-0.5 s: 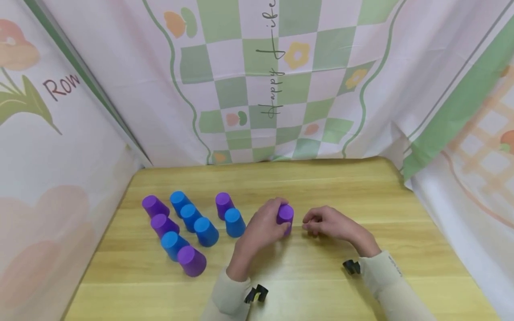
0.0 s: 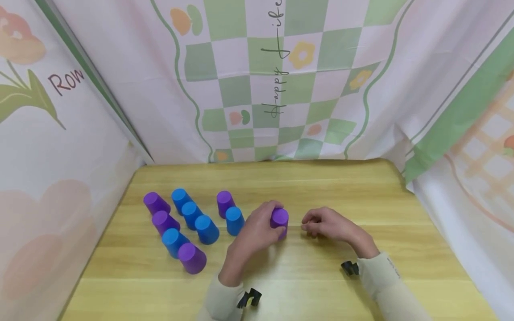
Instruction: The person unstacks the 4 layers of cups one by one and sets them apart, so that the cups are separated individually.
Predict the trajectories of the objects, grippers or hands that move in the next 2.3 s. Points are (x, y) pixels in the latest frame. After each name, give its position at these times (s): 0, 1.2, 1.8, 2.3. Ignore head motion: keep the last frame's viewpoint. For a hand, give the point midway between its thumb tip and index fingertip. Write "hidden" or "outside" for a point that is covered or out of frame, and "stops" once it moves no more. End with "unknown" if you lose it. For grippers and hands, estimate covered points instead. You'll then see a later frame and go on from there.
purple plastic cup: (279, 222) (248, 246) (236, 249) hidden
left hand: (294, 217) (265, 241) (252, 244) unknown

